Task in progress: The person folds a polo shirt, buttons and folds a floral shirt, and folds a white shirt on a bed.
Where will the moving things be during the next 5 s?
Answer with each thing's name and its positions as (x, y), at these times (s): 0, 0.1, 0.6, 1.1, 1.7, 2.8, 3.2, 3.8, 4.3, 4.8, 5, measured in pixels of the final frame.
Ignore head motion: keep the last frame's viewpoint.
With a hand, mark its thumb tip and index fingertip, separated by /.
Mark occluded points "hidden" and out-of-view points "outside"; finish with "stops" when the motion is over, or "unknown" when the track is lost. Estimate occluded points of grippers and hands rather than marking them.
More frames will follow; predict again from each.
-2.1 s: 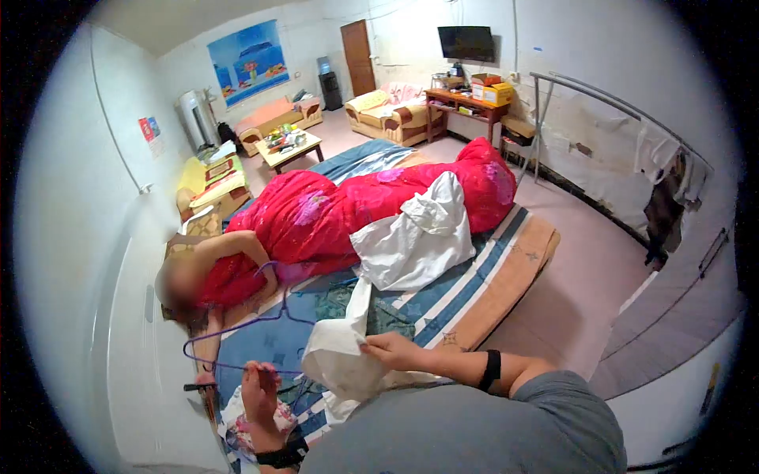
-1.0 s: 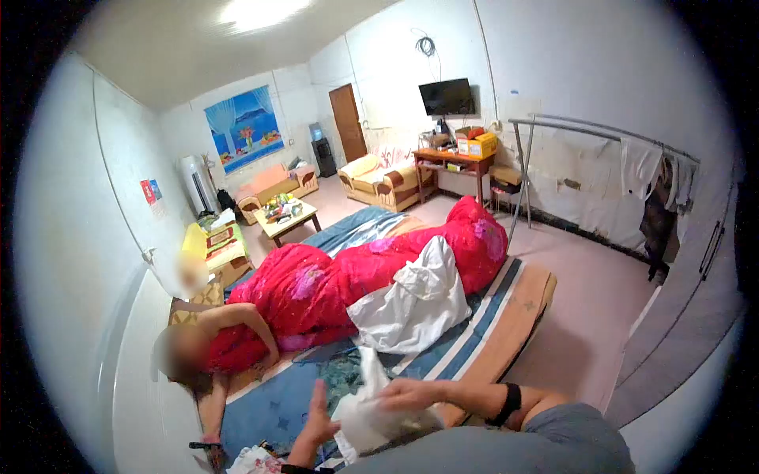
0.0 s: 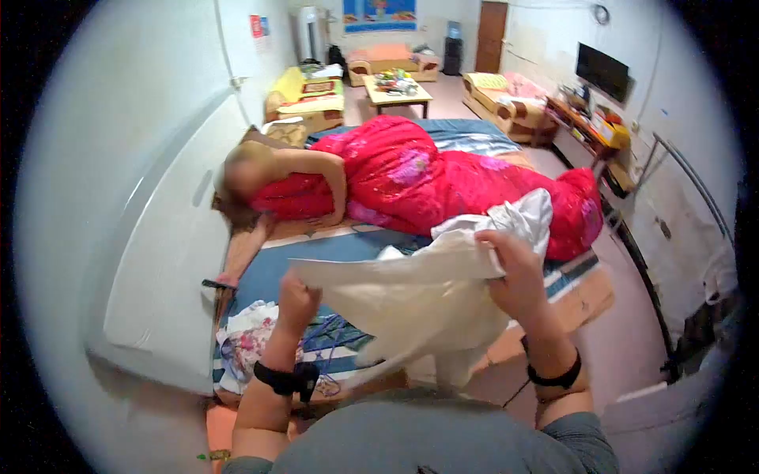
cream-white button-up shirt with red label: (417, 310) (394, 324) (292, 411) (332, 280) (335, 308) stops
smartphone: hidden hidden hidden hidden hidden (248, 417) (375, 300) (411, 302) (394, 304) (398, 301) (387, 300)
left hand: (328, 285)/(326, 275) (300, 271)/(297, 262) (195, 370)/(186, 366) (258, 250)/(262, 247) (320, 385)/(324, 382) (236, 422)/(237, 423) (357, 332)/(356, 311) (408, 356)/(415, 308) (391, 358)/(396, 311) (389, 355)/(394, 307) (378, 354)/(383, 307)
right hand: (484, 271)/(481, 242) (487, 263)/(479, 240) (566, 307)/(565, 281) (433, 204)/(428, 195) (461, 393)/(458, 392) (454, 340)/(454, 336) (390, 289)/(368, 289) (447, 260)/(388, 265) (444, 287)/(421, 262) outside outside

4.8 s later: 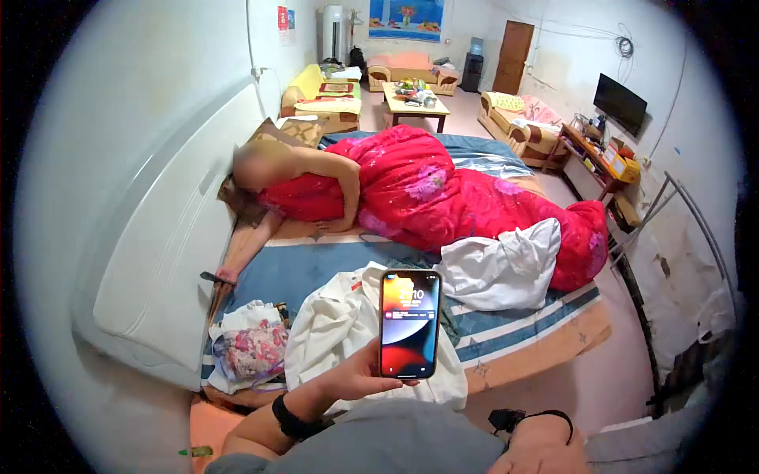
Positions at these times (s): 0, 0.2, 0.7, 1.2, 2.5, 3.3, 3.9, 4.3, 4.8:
cream-white button-up shirt with red label: (344, 328) (344, 328) (344, 328) (344, 328) (343, 294) (339, 289) (361, 277) (464, 283) (538, 282)
smartphone: (409, 325) (398, 323) (428, 327) (516, 350) (532, 329) stops
left hand: (400, 384)/(409, 335) (388, 382)/(397, 333) (432, 367)/(434, 328) (363, 378)/(360, 370) (328, 341)/(323, 344) (343, 319)/(339, 322) (351, 323)/(352, 324) (318, 297)/(314, 294) (418, 281)/(418, 282)
right hand: outside outside (445, 354)/(438, 341) (515, 349)/(510, 353) (381, 325)/(388, 326) (372, 308)/(373, 307) (405, 289)/(399, 286) (449, 251)/(444, 251) (442, 279)/(438, 279)

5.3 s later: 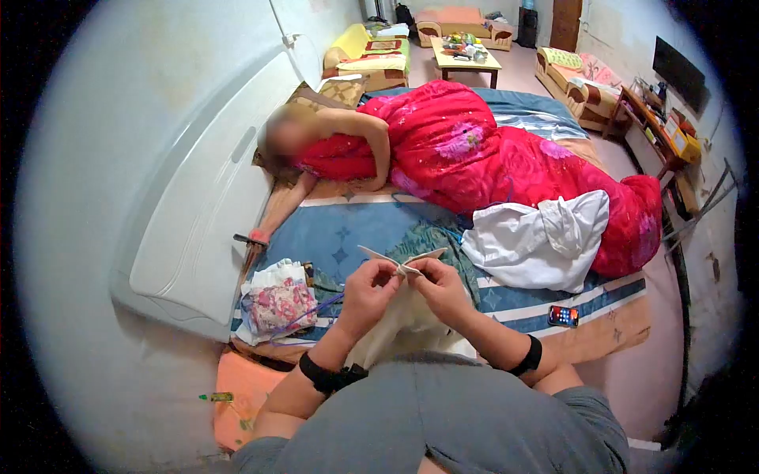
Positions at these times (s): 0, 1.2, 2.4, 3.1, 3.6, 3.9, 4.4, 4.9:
cream-white button-up shirt with red label: (406, 326) (433, 318) (435, 319) (430, 316) (432, 318) (426, 301) (421, 298) (416, 301)
left hand: (397, 278)/(394, 271) (414, 282)/(412, 275) (417, 282)/(419, 272) (421, 283)/(419, 279) (427, 284)/(428, 274) (411, 256)/(410, 242) (393, 279)/(391, 275) (384, 272)/(387, 268)
right hand: (411, 275)/(406, 269) (430, 274)/(426, 268) (430, 284)/(430, 278) (437, 290)/(437, 274) (436, 283)/(442, 269) (433, 268)/(431, 261) (442, 270)/(420, 253) (450, 257)/(449, 258)

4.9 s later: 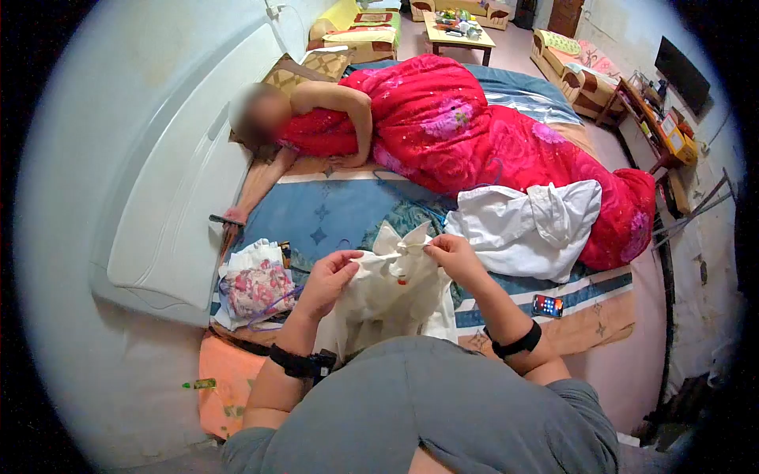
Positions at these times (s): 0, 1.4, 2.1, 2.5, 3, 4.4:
cream-white button-up shirt with red label: (394, 296) (389, 302) (384, 305) (392, 305) (406, 308) (455, 293)
left hand: (358, 266)/(362, 261) (340, 267)/(341, 253) (324, 270)/(325, 261) (362, 272)/(363, 265) (393, 279)/(396, 272) (397, 286)/(394, 281)
right hand: (431, 249)/(431, 249) (418, 256)/(418, 243) (426, 281)/(428, 281) (423, 260)/(419, 264) (408, 276)/(403, 276) (403, 292)/(407, 281)

